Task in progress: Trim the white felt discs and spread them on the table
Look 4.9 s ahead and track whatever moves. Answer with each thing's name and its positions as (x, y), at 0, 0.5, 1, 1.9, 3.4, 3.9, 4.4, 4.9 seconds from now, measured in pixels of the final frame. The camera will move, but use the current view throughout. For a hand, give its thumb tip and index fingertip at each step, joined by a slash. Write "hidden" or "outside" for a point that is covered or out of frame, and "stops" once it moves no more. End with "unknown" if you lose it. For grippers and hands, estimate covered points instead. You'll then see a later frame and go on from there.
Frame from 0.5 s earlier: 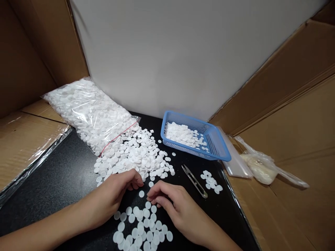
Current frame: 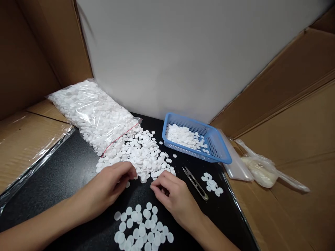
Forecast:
left hand: (128, 179)/(134, 185) (129, 187)/(131, 193) (129, 177)/(134, 183) (134, 185)/(138, 188) (134, 187)/(133, 187) (133, 178)/(131, 187) (124, 182)/(130, 188) (124, 181)/(132, 186)
right hand: (154, 187)/(151, 193) (148, 198)/(148, 203) (152, 182)/(149, 185) (159, 193)/(156, 198) (153, 190)/(155, 195) (146, 181)/(143, 184) (148, 190)/(133, 194) (157, 187)/(143, 190)

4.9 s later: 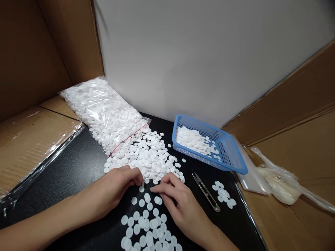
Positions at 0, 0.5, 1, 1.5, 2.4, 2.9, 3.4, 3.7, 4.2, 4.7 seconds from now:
left hand: (131, 182)/(139, 188) (133, 187)/(142, 193) (133, 207)/(149, 214) (137, 187)/(149, 186) (130, 197)/(137, 195) (133, 202)/(135, 205) (139, 189)/(141, 194) (140, 191)/(142, 194) (136, 182)/(135, 190) (140, 185)/(140, 195)
right hand: (165, 191)/(151, 193) (172, 192)/(164, 198) (162, 205)/(152, 207) (166, 200)/(147, 189) (157, 194)/(155, 191) (158, 195)/(161, 203) (155, 185)/(153, 191) (164, 189)/(167, 196) (163, 193)/(162, 198) (160, 187)/(157, 192)

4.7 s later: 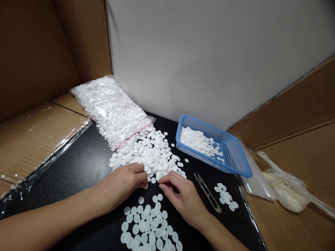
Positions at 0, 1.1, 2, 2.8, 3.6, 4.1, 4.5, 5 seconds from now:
left hand: (143, 180)/(142, 189) (134, 170)/(140, 178) (144, 183)/(142, 190) (140, 175)/(148, 181) (145, 188)/(150, 196) (144, 189)/(153, 197) (146, 191)/(154, 195) (147, 200)/(158, 200)
right hand: (162, 183)/(158, 188) (161, 185)/(152, 182) (165, 177)/(160, 179) (154, 189)/(150, 192) (160, 183)/(154, 186) (166, 183)/(167, 190) (159, 199)/(160, 197) (172, 184)/(164, 187)

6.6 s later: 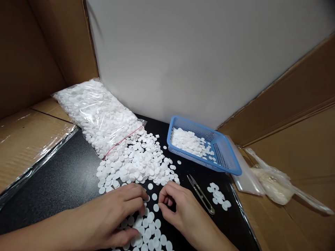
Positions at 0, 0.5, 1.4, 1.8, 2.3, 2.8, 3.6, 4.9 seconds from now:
left hand: (135, 233)/(144, 225) (138, 202)/(150, 207) (139, 191)/(154, 189) (142, 190)/(156, 190) (140, 185)/(150, 177) (138, 193)/(146, 174) (134, 191)/(150, 173) (139, 192)/(151, 181)
right hand: (164, 205)/(161, 207) (163, 204)/(160, 211) (164, 195)/(157, 192) (164, 192)/(160, 199) (174, 198)/(169, 201) (163, 209)/(158, 207) (170, 194)/(161, 196) (191, 221)/(166, 194)

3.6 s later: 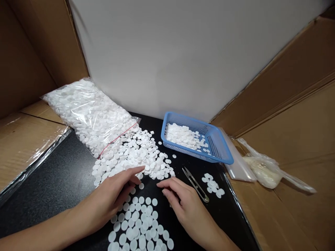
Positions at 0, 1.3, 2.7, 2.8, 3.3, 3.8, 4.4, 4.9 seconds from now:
large handful of white felt discs: (139, 226) (139, 226) (121, 235) (125, 231) (133, 218) (188, 120) hidden hidden
small handful of white felt discs: hidden hidden hidden hidden hidden (148, 223) (139, 231) (129, 239)
left hand: (130, 187)/(145, 169) (134, 188)/(145, 177) (130, 181)/(145, 191) (131, 184)/(144, 193) (131, 190)/(144, 200) outside/(167, 231) outside/(175, 246) (142, 234)/(150, 245)
right hand: (165, 188)/(156, 190) (186, 211)/(161, 188) outside/(103, 216) (104, 240)/(102, 211) (110, 209)/(116, 215) (172, 111)/(174, 113) (170, 120)/(173, 116) (156, 166)/(154, 171)

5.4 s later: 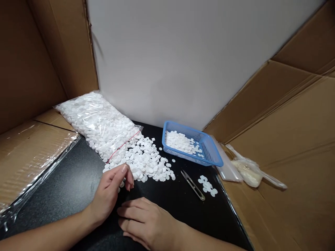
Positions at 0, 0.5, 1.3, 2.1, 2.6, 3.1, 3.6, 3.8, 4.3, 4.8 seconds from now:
small handful of white felt discs: (137, 223) (139, 209) (184, 135) hidden hidden hidden hidden hidden hidden hidden
three white felt discs: hidden hidden (156, 213) (158, 214) (154, 212) (188, 138) hidden hidden hidden hidden
small cluster of white felt discs: hidden hidden hidden hidden hidden hidden (144, 173) (144, 184) (154, 196) (158, 196)
left hand: (128, 166)/(131, 188) (134, 165)/(133, 187) (146, 176)/(146, 192) (146, 176)/(148, 190) (149, 191)/(157, 192) outside (166, 249)/(176, 243) (137, 201)/(146, 177) (149, 205)/(153, 176) (147, 206)/(160, 193)
right hand: (122, 235)/(116, 225) (123, 221)/(130, 211) (172, 126)/(172, 138) (157, 218)/(156, 212) (153, 224)/(151, 225) (180, 133)/(181, 128) (137, 179)/(137, 167) (143, 190)/(138, 183) (155, 207)/(152, 189) (168, 209)/(167, 196)

